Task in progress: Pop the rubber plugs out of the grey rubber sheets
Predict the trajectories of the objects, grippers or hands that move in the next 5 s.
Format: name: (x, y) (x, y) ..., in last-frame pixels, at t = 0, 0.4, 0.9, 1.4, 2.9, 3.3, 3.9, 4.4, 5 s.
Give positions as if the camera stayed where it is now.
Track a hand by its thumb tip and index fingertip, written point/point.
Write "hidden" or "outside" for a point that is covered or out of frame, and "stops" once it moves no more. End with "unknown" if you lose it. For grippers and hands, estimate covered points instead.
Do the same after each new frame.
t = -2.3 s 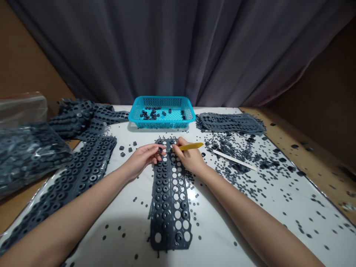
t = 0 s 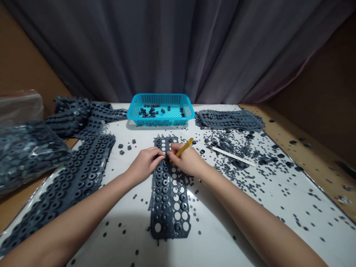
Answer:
yellow craft knife: (183, 149) (183, 149) (185, 148) (189, 144) (171, 151) (178, 141) (194, 139) (191, 159) (190, 157)
left hand: (164, 156)/(165, 159) (164, 153)/(165, 155) (162, 147)/(164, 147) (160, 144)/(165, 150) (164, 151)/(166, 154) (162, 149)/(167, 152) (164, 168)/(168, 163) (164, 167)/(168, 163) (164, 166)/(166, 168)
right hand: (170, 153)/(176, 158) (169, 153)/(175, 158) (168, 151)/(174, 157) (169, 146)/(178, 153) (169, 152)/(165, 152) (176, 147)/(175, 148) (185, 133)/(180, 148) (175, 154)/(179, 165) (175, 154)/(179, 165)

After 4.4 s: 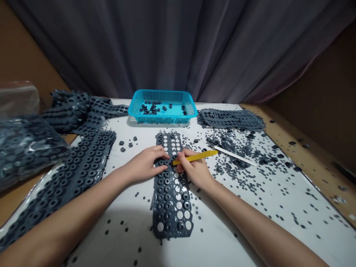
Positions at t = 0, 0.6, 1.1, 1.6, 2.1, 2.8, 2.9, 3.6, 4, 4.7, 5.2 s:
yellow craft knife: (194, 157) (194, 156) (194, 157) (194, 158) (194, 159) (148, 224) (148, 223) (195, 187) (220, 152) (203, 163) (200, 165)
small dark rubber plug: hidden hidden hidden hidden hidden (158, 145) (158, 145) (168, 159) (158, 156) hidden hidden
left hand: (167, 165)/(170, 161) (167, 164)/(168, 166) (167, 160)/(168, 163) (166, 156)/(166, 158) (167, 149)/(165, 149) (158, 138)/(164, 145) (158, 138)/(164, 146) (171, 160)/(174, 153) (168, 161)/(169, 158) (165, 172)/(169, 168) (163, 171)/(169, 168)
right hand: (178, 152)/(182, 164) (178, 152)/(182, 163) (178, 153)/(184, 164) (179, 153)/(183, 165) (178, 154)/(183, 166) (147, 239)/(153, 241) (147, 239)/(153, 239) (174, 172)/(182, 175) (202, 141)/(208, 140) (180, 165)/(176, 165) (178, 166)/(179, 162)

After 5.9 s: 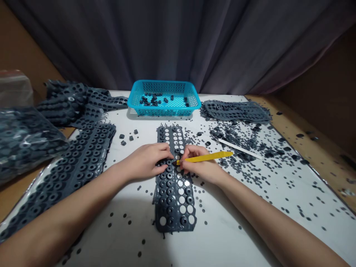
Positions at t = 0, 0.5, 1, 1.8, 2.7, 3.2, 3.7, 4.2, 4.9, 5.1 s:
yellow craft knife: (205, 157) (203, 158) (203, 158) (203, 158) (205, 157) (156, 212) (172, 233) (203, 160) (200, 163) (201, 165)
left hand: (166, 165)/(173, 160) (169, 164)/(171, 164) (168, 160)/(169, 162) (168, 154)/(170, 157) (166, 144)/(168, 144) (161, 135)/(167, 146) (165, 145)/(165, 148) (163, 165)/(168, 162) (169, 171)/(170, 172) (166, 168)/(167, 176)
right hand: (182, 165)/(184, 162) (181, 166)/(184, 164) (181, 166)/(184, 163) (181, 166)/(184, 163) (181, 162)/(185, 161) (156, 233)/(157, 231) (158, 239)/(169, 232) (183, 162)/(177, 169) (183, 162)/(182, 174) (183, 163)/(182, 174)

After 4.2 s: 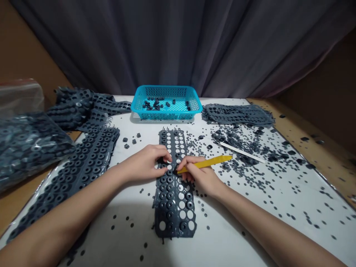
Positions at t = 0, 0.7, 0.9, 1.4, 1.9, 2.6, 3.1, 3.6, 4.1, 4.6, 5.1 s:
yellow craft knife: (204, 163) (202, 167) (202, 168) (202, 168) (201, 168) (202, 168) (202, 167) (221, 201) (197, 194) (198, 197) (207, 162)
small dark rubber plug: hidden hidden hidden hidden hidden hidden (171, 161) (165, 153) (164, 152) (165, 154) hidden
left hand: (165, 168)/(170, 165) (171, 174)/(172, 175) (168, 171)/(169, 179) (169, 168)/(171, 173) (170, 165)/(171, 170) (171, 162)/(170, 164) (172, 158)/(173, 158) (166, 145)/(170, 156) (164, 146)/(171, 156) (164, 150)/(176, 153) (167, 151)/(170, 153)
right hand: (185, 165)/(179, 172) (184, 166)/(184, 177) (184, 167)/(184, 177) (184, 168)/(185, 178) (183, 167)/(185, 178) (184, 168)/(186, 179) (183, 167)/(183, 178) (183, 203)/(177, 215) (183, 203)/(184, 216) (184, 212)/(193, 220) (187, 169)/(187, 173)

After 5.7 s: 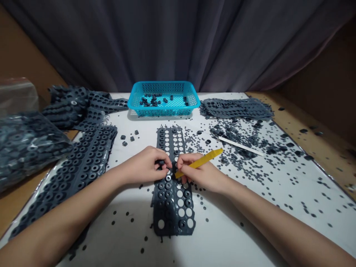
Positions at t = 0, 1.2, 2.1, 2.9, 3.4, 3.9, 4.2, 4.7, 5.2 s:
yellow craft knife: (199, 162) (197, 169) (197, 170) (198, 169) (198, 168) (207, 161) (214, 161) (216, 154) (265, 123)
small dark rubber plug: hidden hidden hidden hidden (167, 167) (166, 157) (167, 156) hidden hidden
left hand: (164, 170)/(170, 172) (169, 174)/(170, 180) (168, 169)/(170, 170) (167, 166)/(169, 170) (166, 165)/(168, 168) (167, 155)/(168, 156) (167, 154)/(170, 155) (170, 146)/(170, 149) (156, 86)/(159, 93)
right hand: (181, 170)/(182, 174) (182, 172)/(187, 179) (181, 172)/(186, 179) (180, 172)/(186, 179) (180, 171)/(187, 178) (185, 164)/(184, 167) (192, 148)/(184, 145) (194, 147)/(199, 146) (245, 118)/(252, 117)

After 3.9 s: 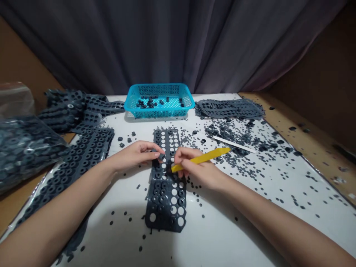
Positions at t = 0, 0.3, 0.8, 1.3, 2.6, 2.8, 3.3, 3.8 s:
yellow craft knife: (200, 159) (206, 158) (209, 152) (254, 121) (231, 155) (215, 160) (216, 199) (208, 212)
grey perforated rubber sheet: (166, 177) (167, 178) (167, 178) (167, 178) (169, 182) (168, 192) hidden (161, 187)
left hand: (163, 155)/(164, 156) (162, 153)/(165, 154) (165, 146)/(166, 149) (152, 89)/(155, 95) (164, 121)/(158, 118) (160, 110)/(154, 104) unknown
right hand: (180, 163)/(179, 165) (186, 146)/(178, 144) (188, 146)/(193, 145) (235, 117)/(242, 117) (219, 145)/(211, 143) (213, 153)/(204, 149) (186, 208)/(197, 182) (183, 223)/(194, 199)

